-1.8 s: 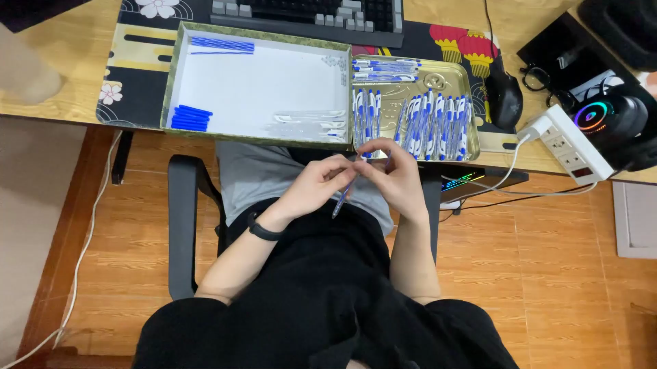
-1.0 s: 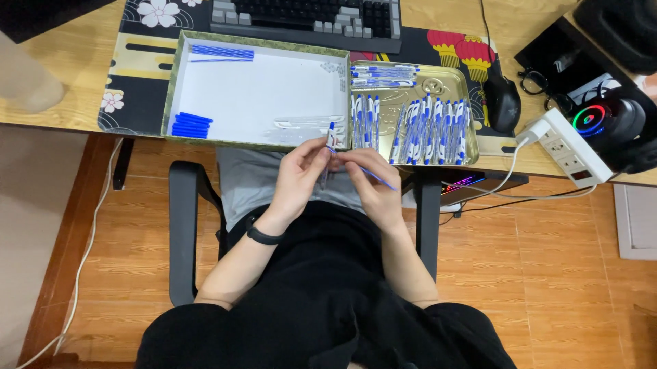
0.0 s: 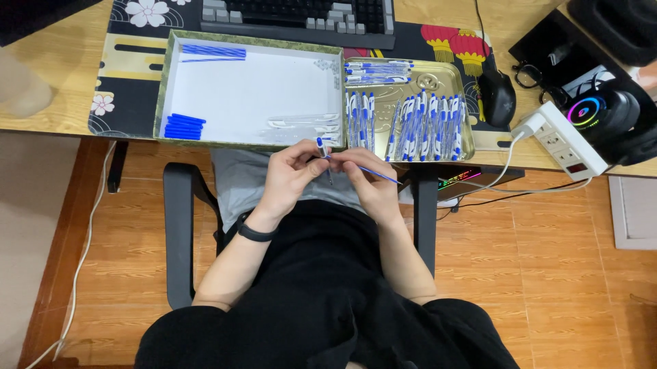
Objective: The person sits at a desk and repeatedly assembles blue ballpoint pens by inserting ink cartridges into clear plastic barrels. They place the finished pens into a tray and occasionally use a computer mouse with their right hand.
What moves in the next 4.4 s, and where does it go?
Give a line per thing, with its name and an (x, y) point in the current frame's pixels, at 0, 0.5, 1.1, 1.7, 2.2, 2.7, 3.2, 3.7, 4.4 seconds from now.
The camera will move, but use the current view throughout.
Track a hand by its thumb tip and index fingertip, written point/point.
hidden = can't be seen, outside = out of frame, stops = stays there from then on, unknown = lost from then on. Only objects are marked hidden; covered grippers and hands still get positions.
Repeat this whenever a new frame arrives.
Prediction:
clear pen barrel with white clip: (326, 160) (328, 165) (330, 168) (324, 164) (327, 170) (295, 154) (216, 130) (170, 129) (203, 145)
blue ink cartridge: (372, 171) (374, 179) (390, 178) (389, 176) (382, 177) (345, 150) (263, 89) (207, 97) (289, 113)
blue pen plunger: (319, 141) (347, 154) (359, 157) (353, 161) (349, 161) (316, 144) (227, 62) (191, 100) (192, 107)
left hand: (328, 160)/(327, 150) (338, 166)/(331, 155) (341, 168)/(335, 160) (343, 171)/(340, 161) (336, 169)/(343, 164) (310, 147)/(316, 143) (231, 122)/(225, 112) (176, 120)/(179, 106) (183, 132)/(227, 135)
right hand: (343, 159)/(332, 157) (350, 155)/(342, 145) (363, 153)/(362, 149) (362, 155)/(363, 154) (349, 158)/(354, 157) (319, 146)/(322, 140) (234, 74)/(232, 67) (202, 101)/(206, 107) (251, 92)/(218, 100)

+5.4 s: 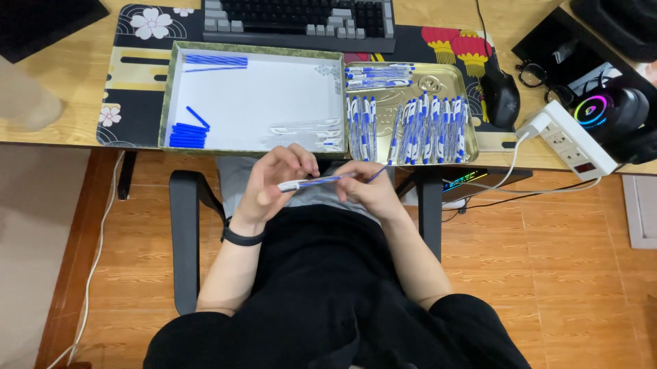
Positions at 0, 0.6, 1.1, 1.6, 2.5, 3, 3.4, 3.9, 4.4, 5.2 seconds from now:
clear pen barrel with white clip: (311, 182) (367, 143) (440, 76) (300, 119) (305, 123) stops
blue ink cartridge: (377, 173) (401, 158) (458, 116) (413, 111) (350, 103) (340, 23) (324, 47) (268, 100) (275, 88) hidden
blue ink cartridge: (320, 180) (368, 141) (351, 137) (263, 108) (286, 105) (268, 94) (257, 87) (226, 100) (230, 63) (197, 72)
left hand: (280, 192)/(296, 168) (335, 166)/(339, 157) (330, 163)/(333, 154) (270, 136)/(274, 128) (277, 133)/(280, 125) (267, 130)/(270, 122) (259, 126)/(262, 119) (245, 123)/(253, 117) (300, 162)/(309, 168) (319, 236)/(336, 227)
right hand: (337, 178)/(331, 175) (362, 145)/(359, 139) (411, 85)/(403, 81) (308, 126)/(303, 116) (310, 94)/(298, 78) (312, 35)/(313, 39) (333, 70)/(335, 71) (239, 108)/(225, 105) (255, 76)/(250, 68) (233, 61)/(242, 62)

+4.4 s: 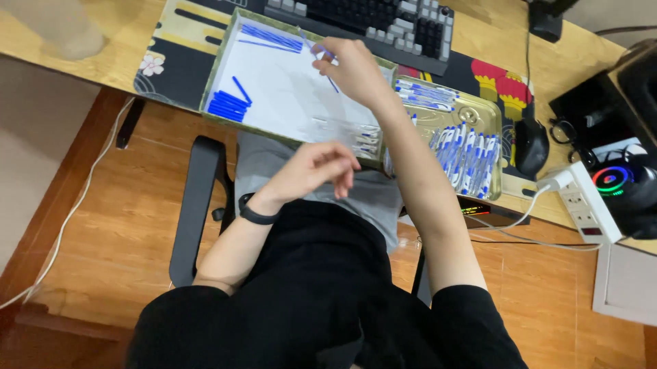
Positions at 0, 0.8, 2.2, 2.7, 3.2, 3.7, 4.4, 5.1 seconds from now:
blue ink cartridge: (332, 81) hidden (547, 125) (539, 128) stops
blue ink cartridge: (311, 47) (260, 45) (280, 47) (280, 47) (280, 47) (280, 47) (280, 47) hidden
left hand: (352, 163)/(358, 171) (349, 239)/(363, 234) (369, 248)/(376, 244) (380, 246)/(383, 248) (377, 250)/(381, 248) (377, 251)/(382, 249) (371, 153)/(376, 150) (363, 132)/(363, 131)
right hand: (316, 64)/(313, 55) (289, 41)/(298, 45) (548, 124)/(547, 120) (518, 140)/(545, 125) (528, 135)/(545, 123) stops

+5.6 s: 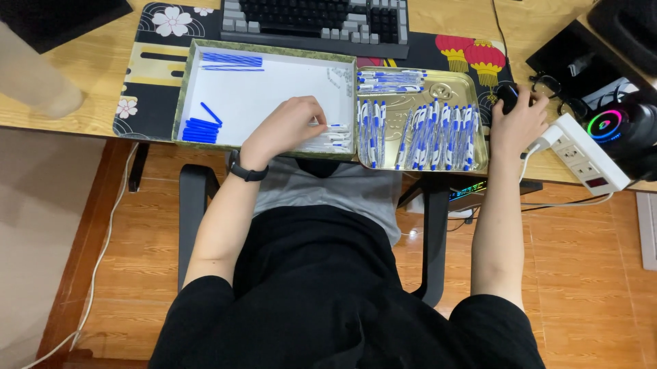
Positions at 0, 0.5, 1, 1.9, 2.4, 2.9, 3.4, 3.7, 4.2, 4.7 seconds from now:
clear pen barrel with white clip: (316, 126) (332, 123) (344, 179) (366, 190) (362, 193) (361, 192) (360, 180) (360, 181) (364, 186) (358, 185)
blue ink cartridge: (512, 91) (507, 92) (508, 91) (496, 90) (506, 88) (513, 89) stops
black computer mouse: (507, 103) (500, 103) (503, 103) (491, 98) (499, 99) stops
left hand: (324, 127)/(322, 131) (337, 125)/(342, 113) (346, 187)/(352, 172) (364, 191)/(374, 187) (366, 199)/(368, 190) (361, 181)/(365, 187) (359, 179)/(372, 176) (359, 182)/(368, 180) (366, 189)/(370, 185) (357, 178)/(362, 199)
right hand: (502, 101)/(518, 90) (493, 103)/(509, 85) (497, 100)/(510, 86) (487, 97)/(494, 83) (493, 99)/(507, 83) (495, 101)/(518, 84) (494, 101)/(515, 83) (496, 101)/(522, 89) (499, 101)/(519, 90) (496, 104)/(513, 86)

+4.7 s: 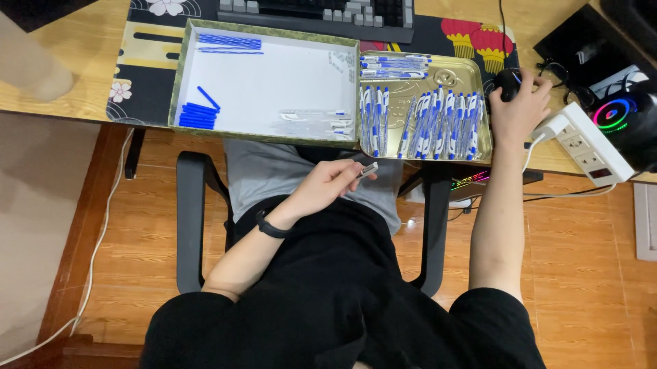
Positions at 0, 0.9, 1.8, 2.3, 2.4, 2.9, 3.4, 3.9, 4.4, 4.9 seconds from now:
clear pen barrel with white clip: (359, 173) (365, 174) (364, 175) (365, 175) (366, 174) (368, 178) (368, 179) (368, 177) (350, 160) (341, 159)
blue ink cartridge: (517, 78) hidden hidden hidden hidden hidden hidden hidden (486, 130) (366, 159)
black computer mouse: (508, 89) (508, 88) (509, 86) (509, 87) (510, 87) (516, 86) (519, 87) (519, 89) (520, 97) (520, 97)
left hand: (358, 167)/(363, 188) (366, 174)/(370, 175) (367, 176)/(370, 173) (365, 172)/(370, 174) (366, 173)/(370, 174) (368, 173)/(371, 176) (370, 175)/(373, 177) (367, 171)/(373, 173) (353, 164)/(360, 156) (352, 168)/(353, 158)
right hand: (500, 91)/(519, 73) (498, 90)/(521, 71) (499, 89)/(518, 78) (500, 89)/(520, 73) (502, 88)/(526, 70) (508, 85)/(530, 71) (514, 85)/(528, 74) (538, 80)/(542, 68) (514, 117)/(462, 126) (403, 136)/(375, 155)

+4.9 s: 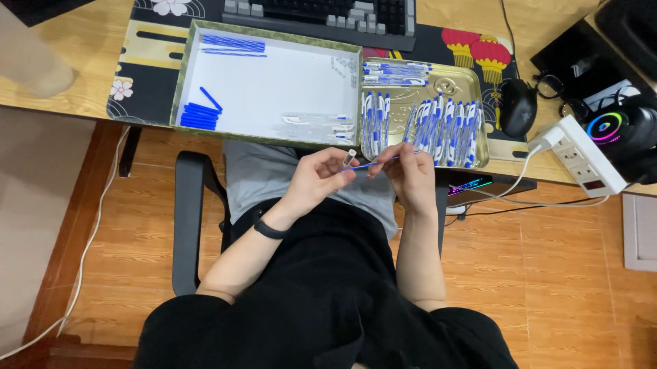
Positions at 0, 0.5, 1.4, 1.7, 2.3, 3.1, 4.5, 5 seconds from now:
clear pen barrel with white clip: (345, 163) (336, 143) (331, 141) (340, 153) (359, 159) (342, 156) (325, 100) (313, 63)
blue ink cartridge: (370, 164) (381, 155) (366, 169) (389, 163) (389, 172) (399, 161) (438, 95) (443, 98)
left hand: (356, 173)/(357, 162) (324, 134)/(352, 137) (338, 146)/(338, 134) (350, 158)/(348, 148) (359, 166)/(357, 153) (337, 147)/(346, 136) (316, 94)/(316, 103) (315, 65)/(322, 59)
right hand: (408, 142)/(379, 160) (371, 150)/(360, 148) (353, 158)/(350, 152) (367, 156)/(360, 154) (363, 159)/(361, 144) (408, 147)/(380, 134) (411, 88)/(403, 85) (418, 92)/(407, 93)

